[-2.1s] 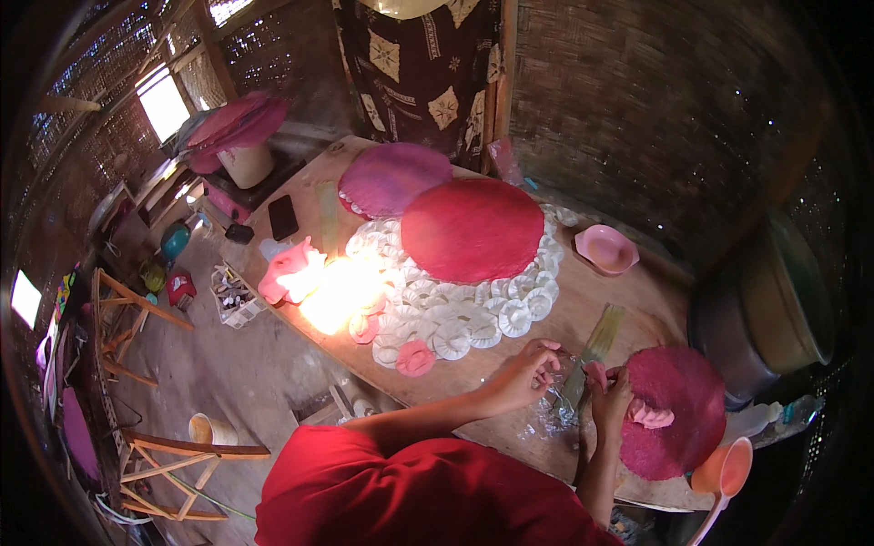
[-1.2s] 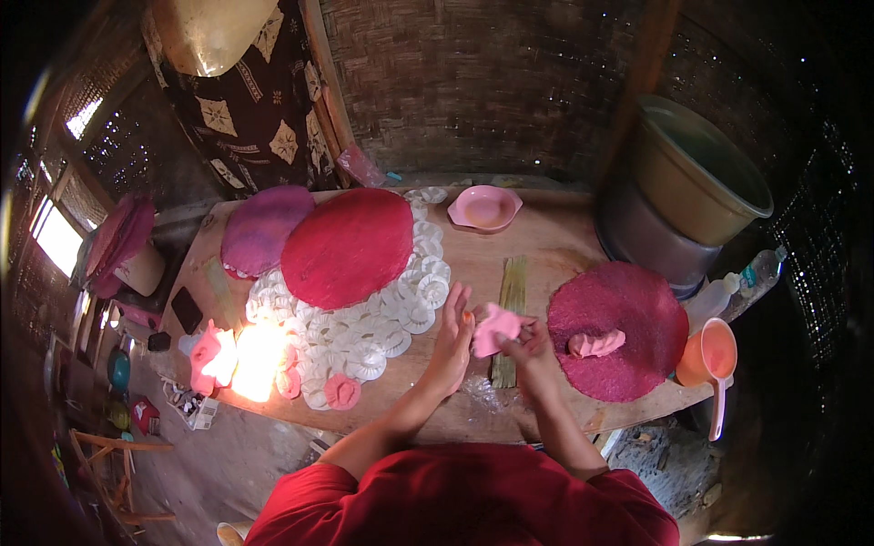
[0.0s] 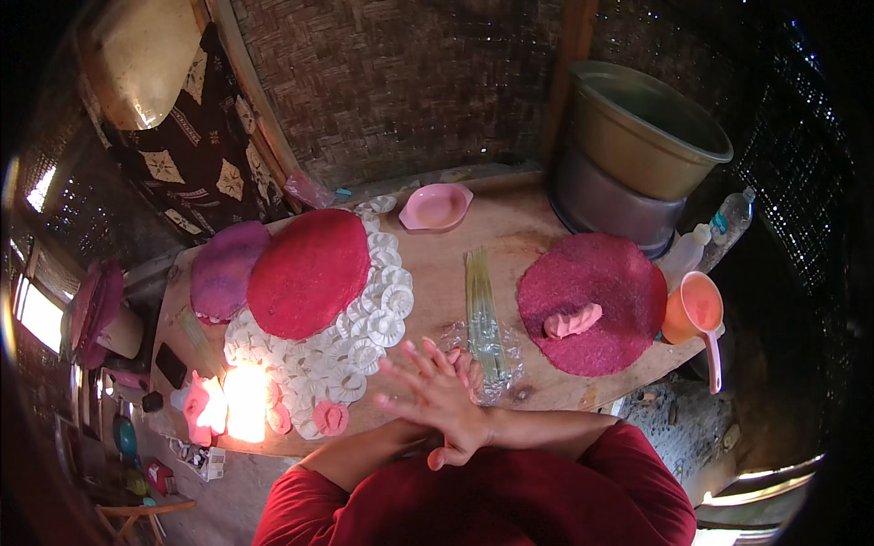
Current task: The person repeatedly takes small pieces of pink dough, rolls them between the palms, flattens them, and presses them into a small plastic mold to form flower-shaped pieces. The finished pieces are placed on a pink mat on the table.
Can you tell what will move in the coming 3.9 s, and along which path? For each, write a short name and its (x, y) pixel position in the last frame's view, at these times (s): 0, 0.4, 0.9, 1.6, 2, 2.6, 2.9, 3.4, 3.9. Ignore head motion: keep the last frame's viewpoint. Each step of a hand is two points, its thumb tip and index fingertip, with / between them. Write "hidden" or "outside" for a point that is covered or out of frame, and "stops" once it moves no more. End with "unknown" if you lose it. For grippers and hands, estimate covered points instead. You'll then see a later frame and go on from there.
pink dough piece: hidden (426, 362) (435, 343) (514, 290) (490, 323) (491, 303) (490, 273) (499, 266) (542, 245)
clear plastic sheet: (488, 358) (476, 379) (486, 304) (493, 277) (465, 330) (462, 314) (465, 277) (484, 275) (507, 247)
left hand: (440, 359)/(476, 351) (405, 319)/(448, 311) (421, 306)/(449, 291) (502, 378)/(498, 353) (511, 402)/(501, 368) (512, 407)/(501, 373) (513, 405)/(502, 371) (499, 372)/(495, 339) (503, 368)/(501, 327)
right hand: (427, 459)/(382, 393) (474, 329)/(482, 306) (495, 309)/(480, 288) (503, 299)/(508, 287) (485, 338)/(497, 307) (485, 320)/(498, 277) (481, 281)/(494, 246) (483, 270)/(501, 233) (529, 244)/(541, 214)

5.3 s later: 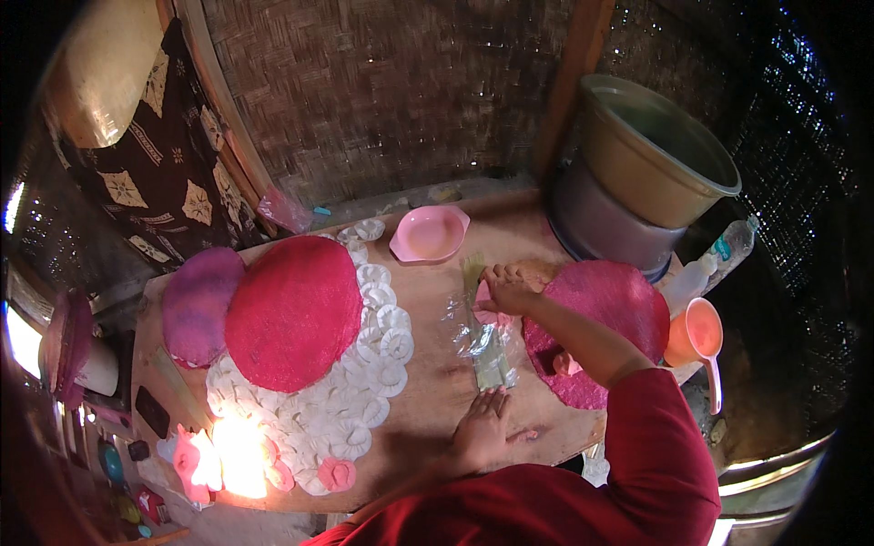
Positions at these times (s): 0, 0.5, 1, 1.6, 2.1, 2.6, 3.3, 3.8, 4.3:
pink dough piece: (488, 303) (475, 279) (545, 326) (486, 363) (460, 367) (465, 378) (487, 402) (502, 379) (575, 298)
clear plastic sheet: (474, 328) (477, 330) (510, 421) (518, 440) stops
left hand: (530, 431)/(505, 391) (496, 381)/(474, 353) (483, 361)/(474, 351) (479, 363)/(480, 356) (440, 355)/(449, 344) (416, 358)/(436, 347) (455, 379)/(469, 378) (467, 377)/(481, 359) (457, 383)/(467, 366)
right hand: (475, 310)/(483, 277) (468, 283)/(472, 255) (536, 313)/(540, 297) (500, 342)/(498, 335) (495, 341)/(493, 336) (493, 357)/(480, 354) (492, 380)/(488, 365) (508, 370)/(508, 361) (585, 277)/(583, 286)

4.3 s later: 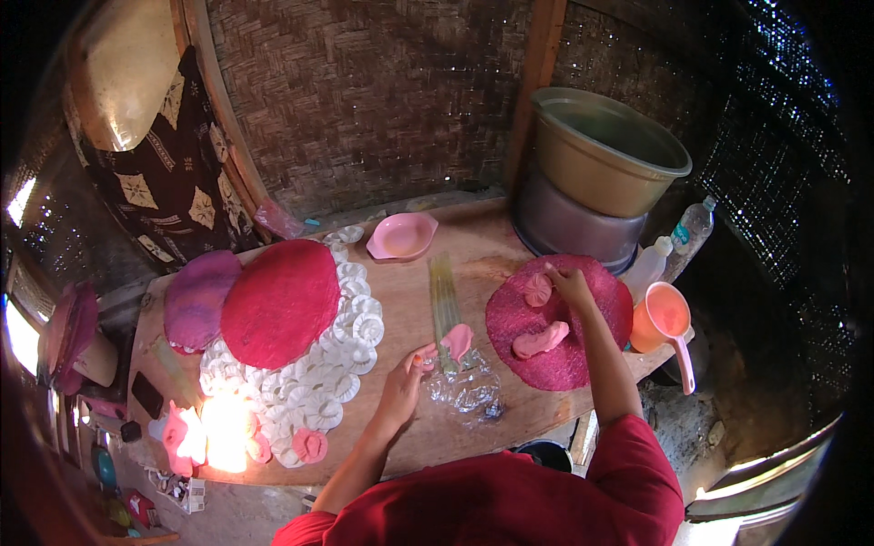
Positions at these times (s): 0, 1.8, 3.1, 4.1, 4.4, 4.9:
long pink dough lump: (541, 340) (397, 428) (378, 427) stops
clear plastic sheet: (466, 386) (466, 386) (466, 386) (460, 392) (474, 364) (427, 401)
pink dough piece: (457, 340) (462, 343) (423, 403) (384, 368) (394, 356) (432, 370)
left hand: (416, 355)/(430, 346) (409, 440)/(391, 406) (367, 348)/(406, 286) (362, 336)/(402, 329) (368, 320)/(408, 312) (430, 340)/(451, 336)
right hand: (547, 271)/(547, 281) (462, 336)/(468, 322) (407, 417)/(398, 318) (463, 375)/(475, 351) (468, 363)/(472, 357) (427, 367)/(435, 348)

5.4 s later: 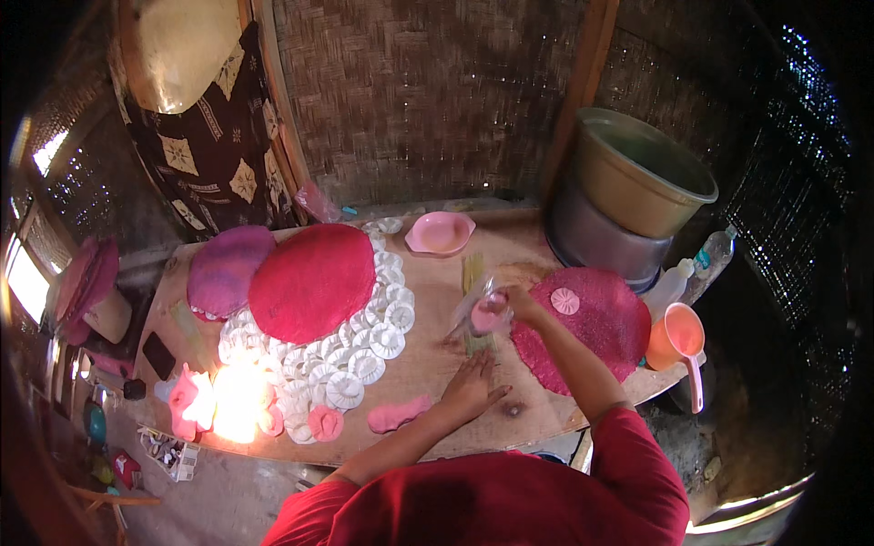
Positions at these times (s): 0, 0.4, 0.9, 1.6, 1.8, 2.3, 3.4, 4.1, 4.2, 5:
clear plastic sheet: (478, 311) (465, 322) (460, 298) (471, 329) (461, 322) (468, 281) (505, 349) (518, 380) stops
pink dough piece: (488, 314) (481, 321) (481, 296) (485, 320) (487, 323) (486, 282) (537, 305) (491, 334) (490, 334) (485, 318)
left hand: (506, 388)/(490, 355) (509, 390)/(490, 359) (518, 398)/(490, 363) (514, 396)/(490, 362) (514, 396)/(490, 363) (512, 402)/(488, 366) (480, 304)/(480, 296) (481, 334)/(482, 332) (482, 335)/(481, 328) (433, 305)/(457, 319)
right hand: (484, 309)/(488, 299) (477, 345)/(487, 303) (476, 314)/(487, 274) (475, 329)/(476, 300) (477, 337)/(481, 304) (473, 287)/(480, 265) (546, 289)/(543, 286) (505, 316)/(501, 315) (506, 313)/(502, 313) (492, 318)/(484, 315)

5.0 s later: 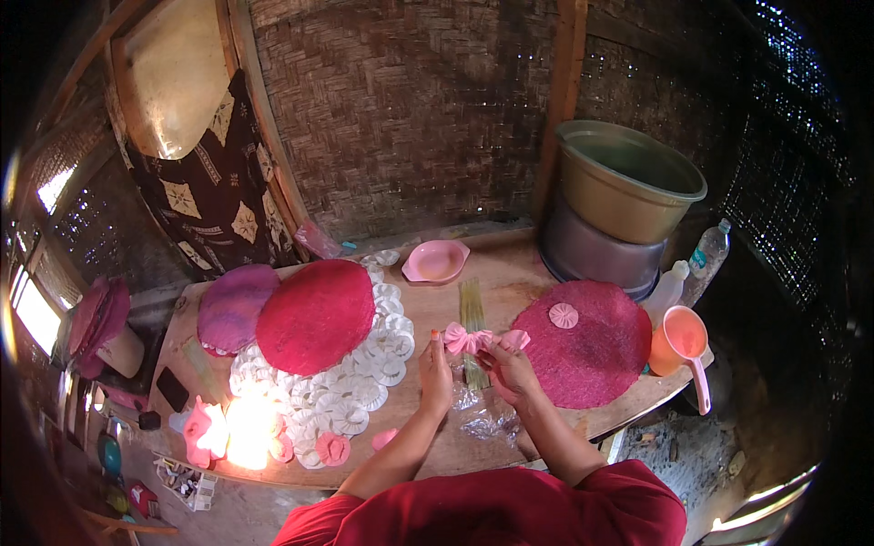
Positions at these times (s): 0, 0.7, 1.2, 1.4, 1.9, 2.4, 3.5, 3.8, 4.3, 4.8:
clear plastic sheet: (488, 416) (488, 416) (488, 416) (488, 416) (488, 416) (488, 416) (488, 416) (471, 401) (475, 400) (449, 358)
pink dough piece: (475, 341) (480, 364) (516, 352) (579, 345) (571, 340) stops
pink dough piece: hidden hidden hidden (511, 341) (511, 341) (496, 347) (445, 409) (409, 383) (415, 381) (450, 386)
left hand: (428, 332)/(452, 344) (462, 337)/(477, 348) (456, 345)/(468, 344) (432, 348)/(447, 350) (432, 350)/(448, 355) (441, 347)/(472, 351) (430, 356)/(468, 355) (385, 346)/(416, 337) (390, 347)/(417, 338) (434, 350)/(457, 344)
right hand: (488, 341)/(480, 338) (488, 348)/(486, 338) (527, 351)/(529, 348) (577, 332)/(579, 336) (589, 325)/(590, 328) (500, 351)/(510, 334) (462, 347)/(421, 343) (477, 368)/(481, 359) (487, 381)/(498, 369) (465, 358)/(459, 353)

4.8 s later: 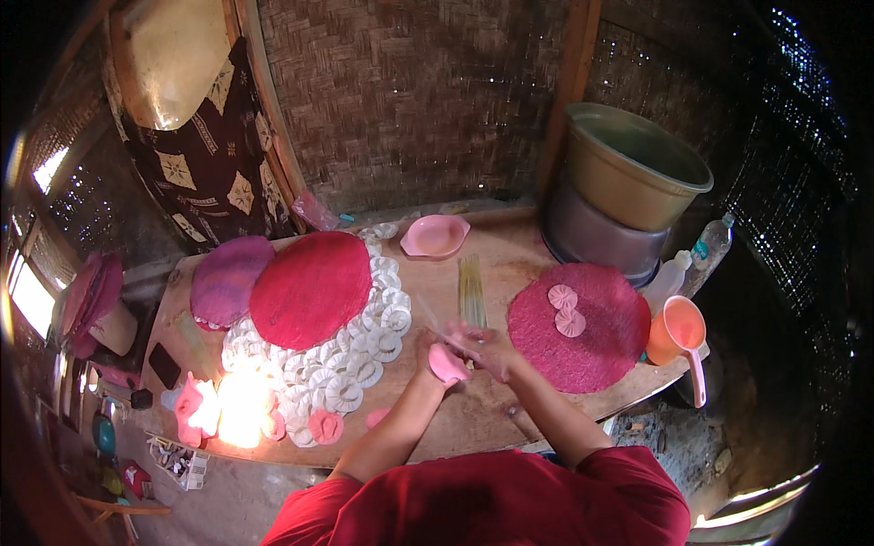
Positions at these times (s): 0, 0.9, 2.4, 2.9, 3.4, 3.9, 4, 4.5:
clear plastic sheet: (452, 334) (453, 334) (451, 335) (454, 290) (464, 300) (527, 310) (519, 340) (461, 388)
pink dough piece: (447, 364) (476, 330) (483, 333) (484, 287) (471, 269) (528, 304) (521, 313) (509, 315)
left hand: (430, 326)/(454, 321) (497, 385)/(487, 365) (501, 390)/(489, 372) (498, 391)/(487, 373) (452, 317)/(434, 302) (459, 324)/(446, 309) (462, 328)/(461, 318) (458, 312)/(467, 309)
right hand: (464, 335)/(457, 331) (473, 351)/(485, 320) (477, 346)/(484, 316) (471, 293)/(481, 271) (464, 278)/(473, 261) (526, 297)/(536, 292) (528, 299)/(533, 297) (517, 303)/(521, 299)

